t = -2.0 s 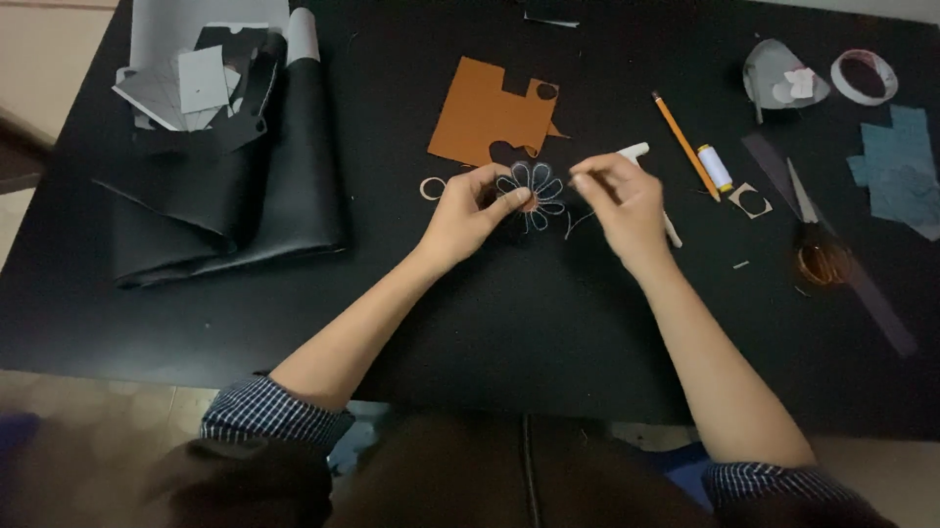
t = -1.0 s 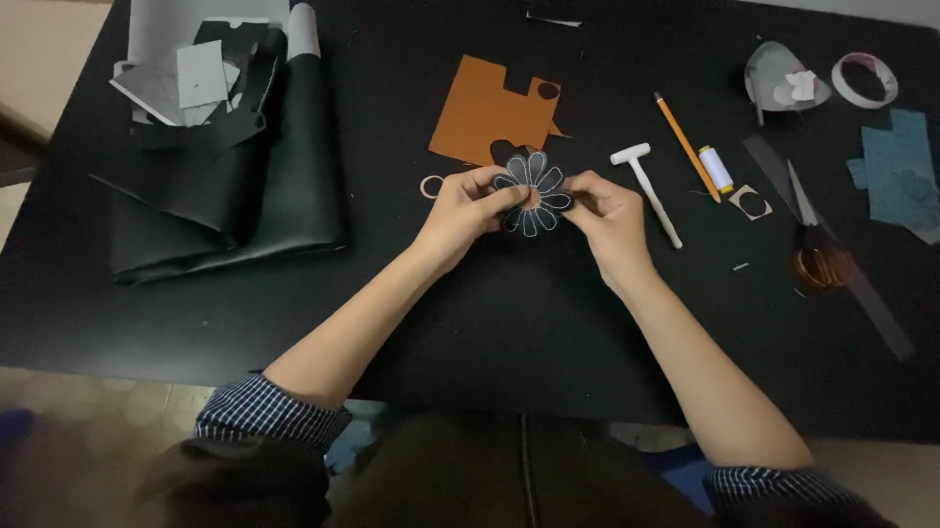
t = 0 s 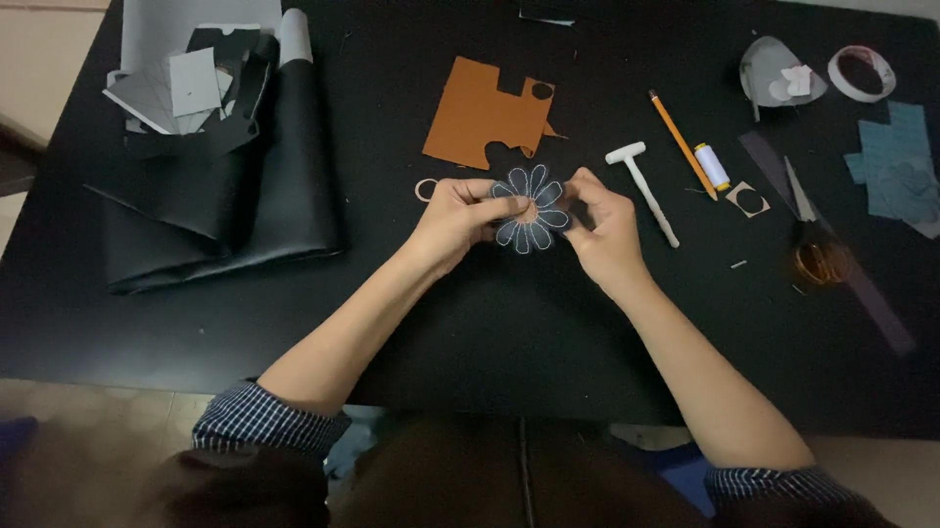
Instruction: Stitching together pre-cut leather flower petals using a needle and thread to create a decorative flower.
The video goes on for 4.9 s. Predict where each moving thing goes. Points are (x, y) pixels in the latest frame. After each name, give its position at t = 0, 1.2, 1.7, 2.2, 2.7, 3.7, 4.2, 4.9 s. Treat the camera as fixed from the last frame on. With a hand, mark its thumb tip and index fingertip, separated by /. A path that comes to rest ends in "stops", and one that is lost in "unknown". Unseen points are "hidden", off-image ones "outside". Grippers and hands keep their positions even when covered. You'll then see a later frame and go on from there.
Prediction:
black leather flower with brown center: (527, 210) (530, 218) (532, 220) (529, 218) (519, 220) (515, 228) (516, 232) (525, 211)
left hand: (528, 199)/(528, 202) (530, 206)/(528, 213) (532, 211)/(530, 216) (531, 206)/(531, 217) (521, 207)/(519, 214) (517, 219)/(512, 225) (520, 226)/(515, 229) (527, 198)/(523, 210)
right hand: (552, 214)/(541, 209) (558, 208)/(550, 216) (555, 208)/(550, 219) (547, 211)/(549, 214) (534, 216)/(535, 216) (526, 224)/(522, 227) (526, 224)/(521, 229) (534, 211)/(532, 199)

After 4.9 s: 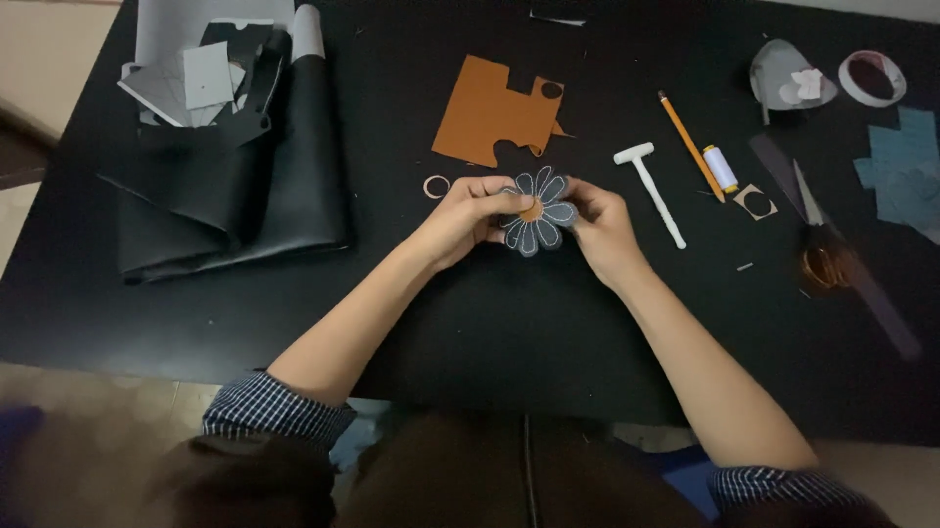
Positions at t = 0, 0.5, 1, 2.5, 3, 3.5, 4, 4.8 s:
black leather flower with brown center: (533, 210) (543, 223) (542, 190) (468, 134) (511, 162) (534, 182) (536, 186) (547, 197)
needle with white thread: hidden hidden (553, 195) (675, 141) (563, 180) (554, 194) (551, 198) (598, 166)
left hand: (536, 196)/(531, 208) (545, 215)/(540, 219) (541, 206)/(544, 194) (466, 137)/(459, 135) (515, 176)/(500, 166) (539, 197)/(519, 192) (540, 199)/(518, 201) (550, 212)/(533, 206)
right hand: (542, 209)/(540, 197) (535, 215)/(552, 216) (554, 197)/(548, 217) (683, 137)/(679, 142) (564, 195)/(552, 188) (552, 199)/(553, 199) (552, 203)/(550, 202) (598, 176)/(593, 178)

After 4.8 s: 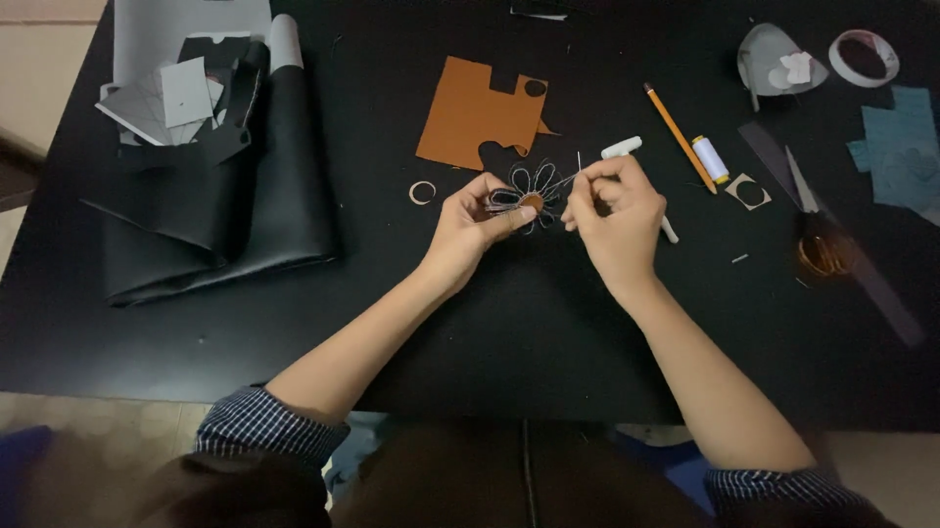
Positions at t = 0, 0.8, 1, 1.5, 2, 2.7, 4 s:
black leather flower with brown center: (530, 199) (511, 180) (421, 127) (443, 142) (480, 153) (526, 189) (530, 186)
needle with white thread: (579, 166) (555, 193) (563, 182) (647, 129) (542, 206) (531, 196) (524, 238)
left hand: (533, 214)/(517, 209) (509, 191)/(499, 179) (425, 143)/(415, 140) (433, 141)/(429, 141) (474, 159)/(469, 151) (523, 195)/(517, 186) (522, 202)/(525, 183)
right hand: (580, 176)/(575, 179) (562, 201)/(558, 197) (570, 191)/(565, 191) (646, 139)/(639, 135) (553, 186)/(549, 188) (529, 200)/(529, 195) (538, 211)/(528, 220)

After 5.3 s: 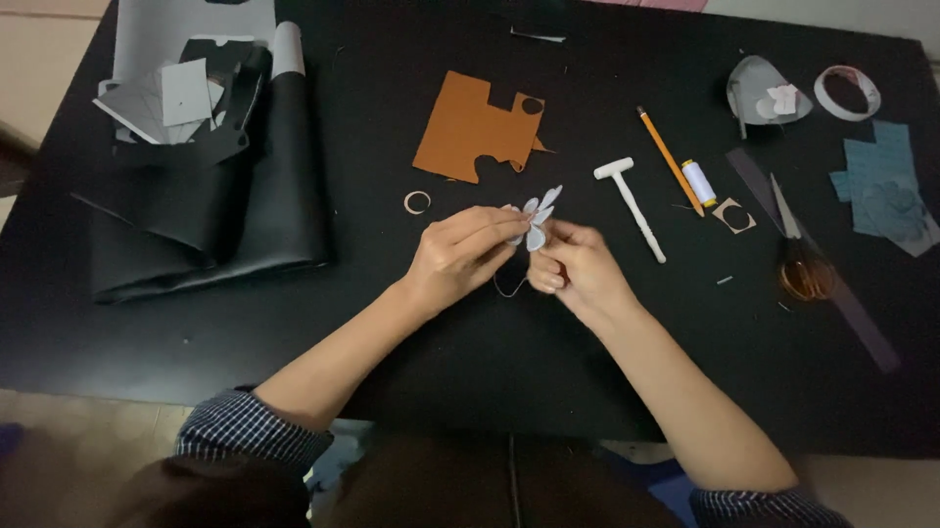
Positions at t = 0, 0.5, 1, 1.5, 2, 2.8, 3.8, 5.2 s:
black leather flower with brown center: (532, 219) (520, 197) (531, 218) (507, 197) (511, 209) (523, 220) (537, 249) (496, 202)
needle with white thread: (517, 276) (522, 212) (529, 211) (526, 237) (534, 242) (532, 225) (531, 232) (747, 160)
left hand: (527, 238)/(531, 220) (510, 208)/(517, 194) (523, 228)/(536, 218) (493, 213)/(501, 210) (506, 226)/(502, 227) (506, 217)/(522, 221) (522, 238)/(533, 236) (492, 200)/(497, 196)
right hand: (532, 245)/(534, 243) (527, 220)/(516, 240) (537, 229)/(528, 231) (538, 219)/(538, 215) (537, 205)/(530, 206) (543, 205)/(542, 186) (535, 226)/(539, 240) (769, 135)/(752, 152)

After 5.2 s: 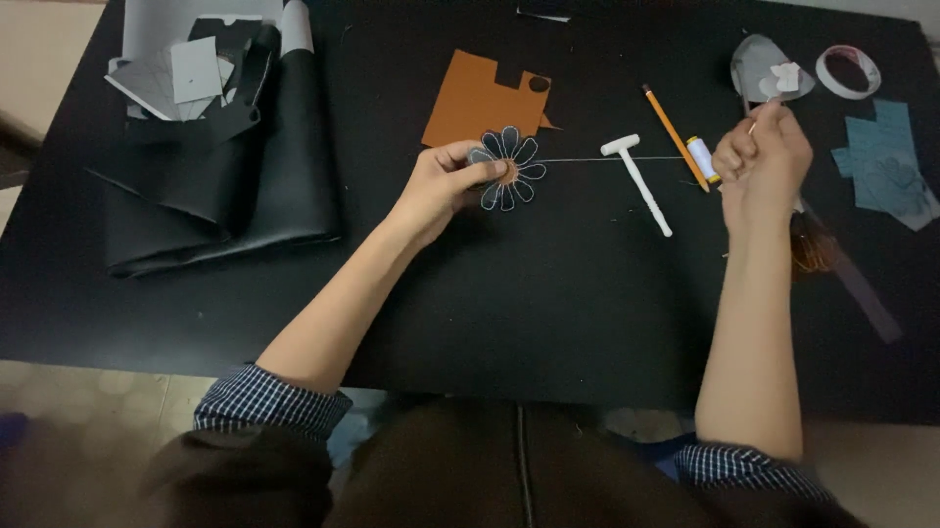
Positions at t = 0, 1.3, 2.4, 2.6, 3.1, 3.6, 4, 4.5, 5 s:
black leather flower with brown center: (507, 170) (531, 185) (528, 189) (528, 195) (525, 202) (527, 197) (534, 202) (531, 191) (540, 199)
needle with white thread: (750, 129) (567, 181) hidden hidden (564, 181) hidden hidden hidden hidden
left hand: (503, 168)/(508, 164) (531, 181)/(534, 177) (530, 179)/(532, 179) (529, 182)/(531, 186) (524, 188)/(527, 189) (524, 186)/(530, 186) (528, 194)/(534, 195) (526, 181)/(537, 178) (535, 190)/(536, 195)
right hand: (772, 103)/(756, 121) (554, 185)/(547, 180) (536, 208)/(522, 191) (559, 191)/(556, 201) (563, 197)/(556, 203) (559, 190)/(550, 200) (556, 188)/(552, 206) (535, 189)/(538, 187) (530, 197)/(542, 189)

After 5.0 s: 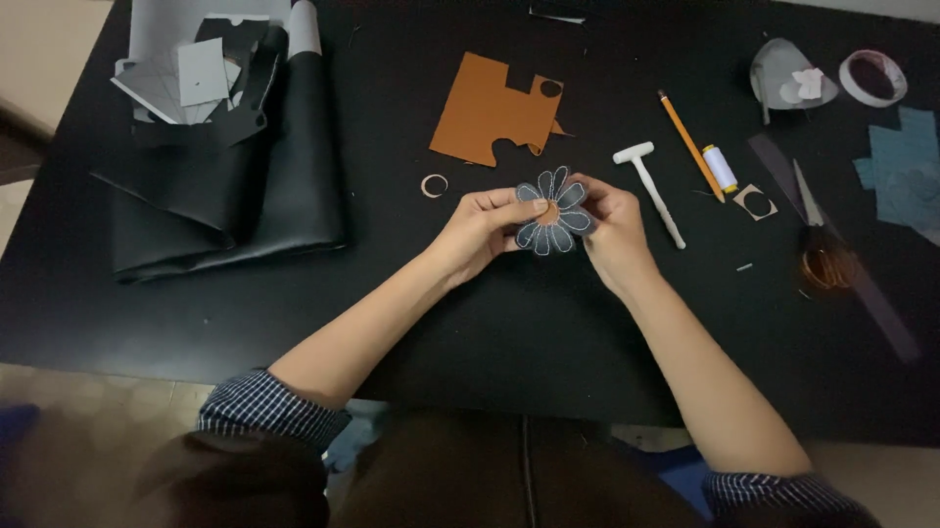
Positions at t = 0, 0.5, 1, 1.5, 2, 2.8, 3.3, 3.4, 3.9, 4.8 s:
black leather flower with brown center: (551, 211) (554, 220) (550, 190) (462, 132) (506, 160) (405, 118) (427, 126) (472, 139) (491, 159) (543, 188)
needle with white thread: hidden hidden (547, 201) (526, 216) (562, 186) (636, 149) (641, 167) (619, 177) (601, 237) (553, 199)
left hand: (546, 203)/(547, 207) (548, 210)/(550, 213) (538, 203)/(540, 190) (455, 138)/(454, 143) (503, 156)/(499, 158) (403, 122)/(399, 131) (430, 128)/(421, 130) (467, 148)/(461, 146) (491, 163)/(485, 161) (540, 196)/(533, 189)
right hand: (540, 210)/(554, 202) (549, 219)/(547, 196) (549, 197)/(541, 223) (526, 227)/(533, 255) (564, 186)/(562, 180) (651, 151)/(651, 154) (655, 167)/(658, 164) (686, 181)/(688, 196) (629, 199)/(620, 211) (565, 206)/(552, 198)

